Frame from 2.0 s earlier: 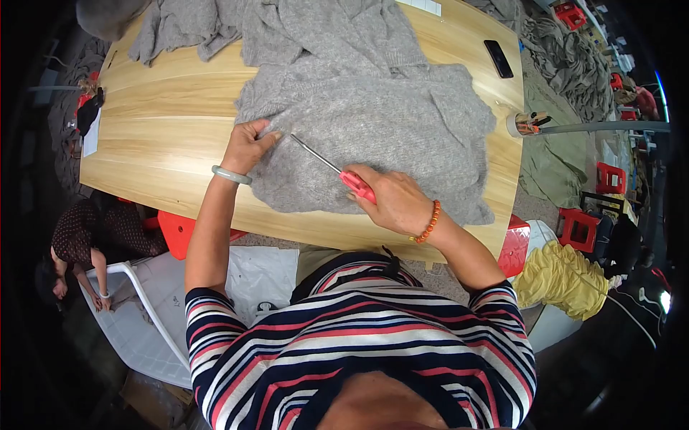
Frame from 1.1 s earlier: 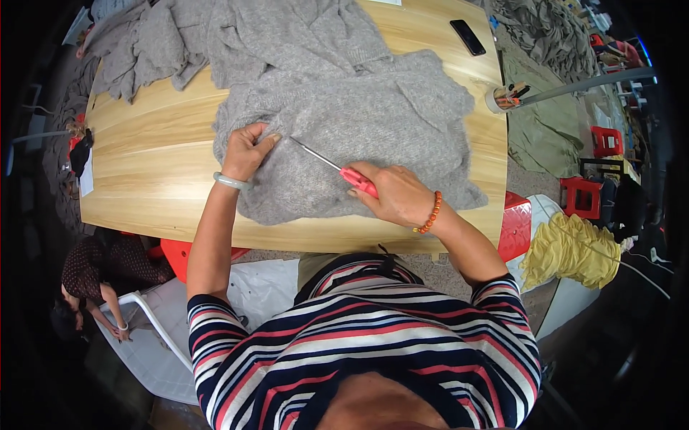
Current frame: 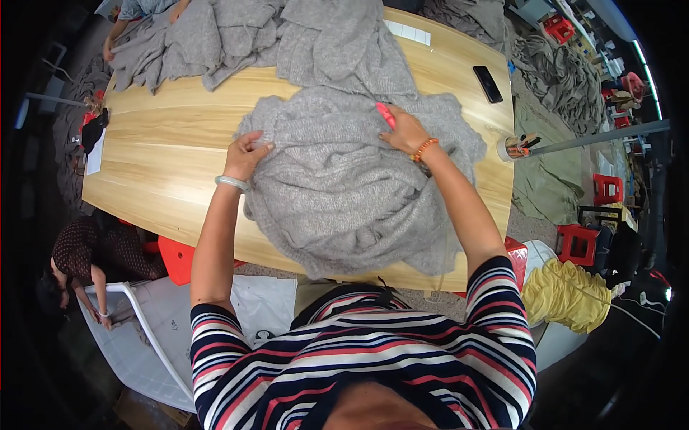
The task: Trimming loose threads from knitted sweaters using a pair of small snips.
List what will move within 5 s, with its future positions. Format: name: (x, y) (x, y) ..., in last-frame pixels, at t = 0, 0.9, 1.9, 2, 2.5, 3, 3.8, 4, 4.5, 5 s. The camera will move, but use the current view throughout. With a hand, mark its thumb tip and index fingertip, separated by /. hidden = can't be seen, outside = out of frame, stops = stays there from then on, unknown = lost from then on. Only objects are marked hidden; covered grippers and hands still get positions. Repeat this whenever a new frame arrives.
pink-handled thread trimming tool: (382, 110) (444, 157) (446, 205) (434, 210) (386, 198) (400, 207) (406, 227) (406, 223) (422, 243) (423, 246)
gray knitted sweater: (339, 183) (356, 186) (343, 179) (340, 175) (340, 175) (353, 178) (365, 180) (367, 180) (360, 179) (354, 177)
left hand: (265, 142)/(260, 134) (325, 267)/(340, 243) (296, 163)/(285, 153) (308, 147)/(289, 139) (290, 133)/(289, 133) (317, 145)/(314, 139) (327, 153)/(331, 157) (321, 160)/(326, 160) (357, 190)/(357, 184) (256, 162)/(242, 157)
right hand: (382, 131)/(383, 107) (439, 181)/(450, 158) (445, 221)/(449, 198) (431, 227)/(432, 204) (390, 218)/(388, 197) (405, 226)/(405, 206) (411, 244)/(411, 225) (411, 241)/(410, 221) (425, 262)/(424, 242) (428, 261)/(425, 240)

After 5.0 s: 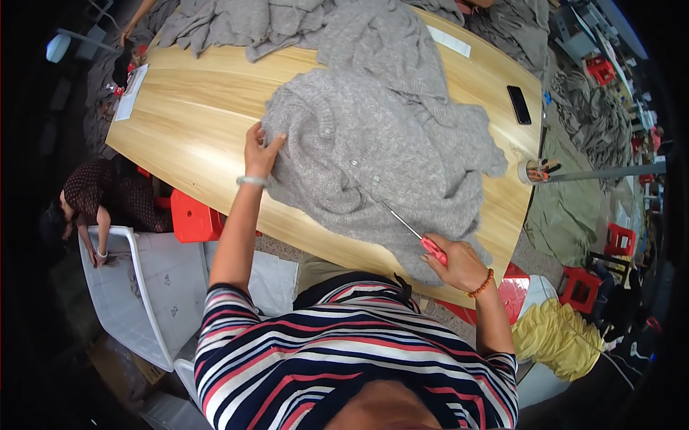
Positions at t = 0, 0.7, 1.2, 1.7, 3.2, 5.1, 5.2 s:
pink-handled thread trimming tool: (425, 243) (408, 167) (427, 11) (434, 206) (351, 274) (434, 257) (423, 241)
gray knitted sweater: (371, 167) (342, 69) (369, 33) (377, 44) stops
gray knitted sweater: hidden (353, 193) (353, 193) (366, 193) (383, 190) (365, 195) (363, 197)
left hand: (281, 134)/(269, 127) outside outside (331, 201)/(335, 167) (351, 210)/(368, 203) (307, 219)/(325, 217) (313, 223)/(324, 212)
right hand: (428, 259)/(428, 238) (410, 185)/(407, 161) (422, 11)/outside (434, 215)/(438, 200) (343, 285)/(359, 276) (421, 264)/(439, 250) (413, 251)/(430, 235)

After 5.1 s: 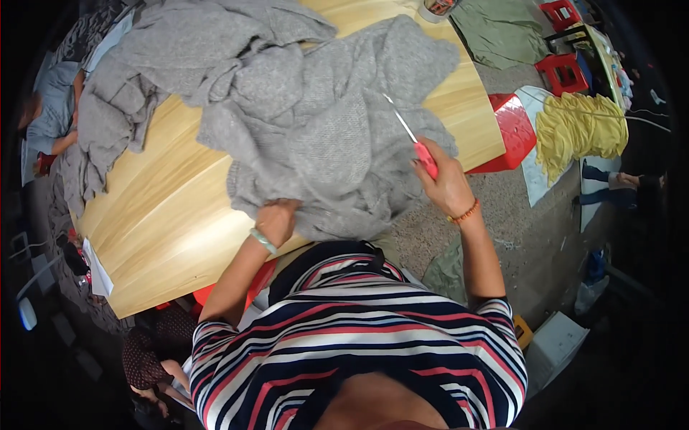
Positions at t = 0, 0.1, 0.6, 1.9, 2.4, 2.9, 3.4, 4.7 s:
pink-handled thread trimming tool: (420, 148) (397, 144) (344, 189) (410, 154) (406, 199) (403, 219) (414, 222) (380, 174)
gray knitted sweater: (323, 150) (323, 152) (330, 153) (344, 152) (338, 156) (337, 152) (330, 163) (211, 70)
left hand: (294, 217)/(305, 201) (300, 215)/(299, 198) (301, 161)/(307, 134) (356, 157)/(362, 126) (348, 154)/(360, 130) (357, 168)/(370, 149) (305, 227)/(290, 200) unknown
right hand: (415, 164)/(418, 138) (396, 160)/(398, 133) (339, 206)/(349, 183) (406, 164)/(413, 152) (410, 212)/(419, 208) (404, 232)/(411, 223) (412, 235)/(417, 218) (377, 190)/(378, 169)

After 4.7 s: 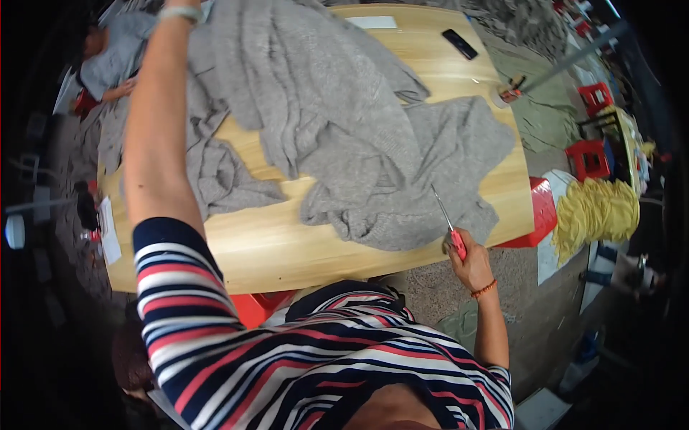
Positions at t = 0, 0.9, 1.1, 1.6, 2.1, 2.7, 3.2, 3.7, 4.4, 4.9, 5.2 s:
pink-handled thread trimming tool: (454, 234) (389, 234) (368, 245) (369, 250) (427, 254) (485, 255) (457, 240) (450, 252) (467, 224) (465, 224) (451, 253)
gray knitted sweater: (312, 91) (338, 90) stops
gray knitted sweater: (221, 177) (248, 225) (269, 230) (282, 221) (428, 152) (407, 195) (397, 192) (402, 195) (404, 196) (400, 195) (397, 193)
left hand: outside (289, 242)/(273, 227) (238, 274)/(228, 289) (218, 244)/(224, 240) (380, 20)/(548, 45) (407, 191)/(410, 165) (404, 164)/(404, 164) (409, 178)/(414, 174) (427, 152)/(424, 146) (425, 145)/(421, 140) (406, 192)/(407, 181)
right hand: (449, 247)/(453, 231) (389, 246)/(388, 229) (373, 254)/(370, 235) (374, 263)/(371, 246) (428, 284)/(435, 237) (481, 260)/(490, 247) (455, 252)/(461, 238) (450, 265)/(454, 252) (466, 236)/(472, 224) (463, 235)/(468, 224) (455, 266)/(459, 255)

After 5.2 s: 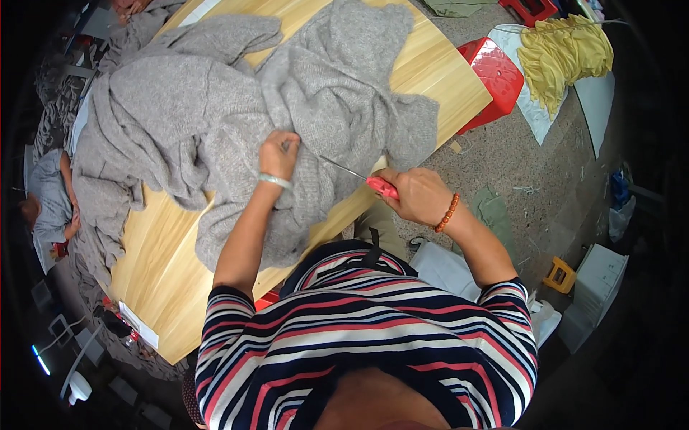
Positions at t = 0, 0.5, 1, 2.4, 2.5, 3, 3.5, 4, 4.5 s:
pink-handled thread trimming tool: (372, 183) (389, 163) (363, 187) (345, 140) (328, 144) (395, 76) (361, 187) (353, 158) (345, 110)
gray knitted sweater: (285, 156) (252, 151) (252, 153) (262, 148) (255, 152) (250, 108) (284, 146) stops
left hand: (299, 144)/(294, 133) (150, 34)/(139, 28) (216, 210)/(207, 201) (203, 170)/(204, 152) (202, 172)/(203, 153) (152, 115)/(158, 83) (214, 172)/(209, 159) (294, 132)/(281, 108) (239, 107)/(223, 93)
right hand: (385, 194)/(384, 179) (388, 179)/(388, 159) (366, 202)/(361, 178) (342, 161)/(339, 136) (328, 166)/(323, 132) (374, 99)/(379, 72) (370, 196)/(360, 174) (355, 174)/(356, 151) (342, 135)/(342, 107)

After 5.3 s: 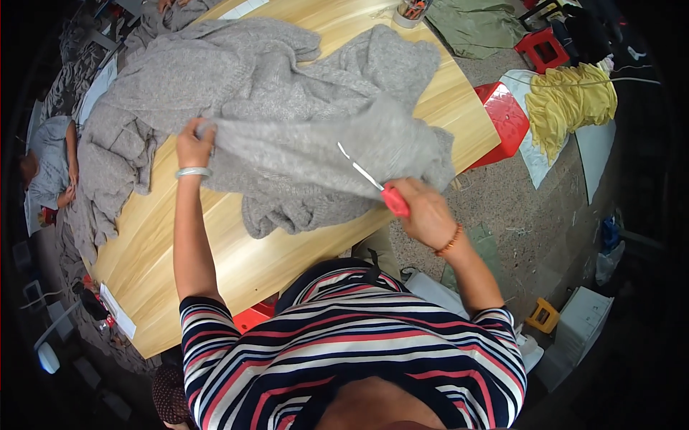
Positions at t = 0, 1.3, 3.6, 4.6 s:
pink-handled thread trimming tool: (389, 195) (343, 197) (378, 148) (420, 173)
gray knitted sweater: (318, 145) (316, 140) (128, 118) (130, 125)
gray knitted sweater: (390, 67) (390, 67) (390, 67) (350, 136)
left hand: (213, 129)/(205, 121) (270, 139)/(268, 127) (83, 121)/(75, 116) (328, 214)/(321, 206)
right hand: (401, 205)/(393, 186) (350, 209)/(350, 189) (365, 162)/(382, 159) (437, 182)/(441, 167)

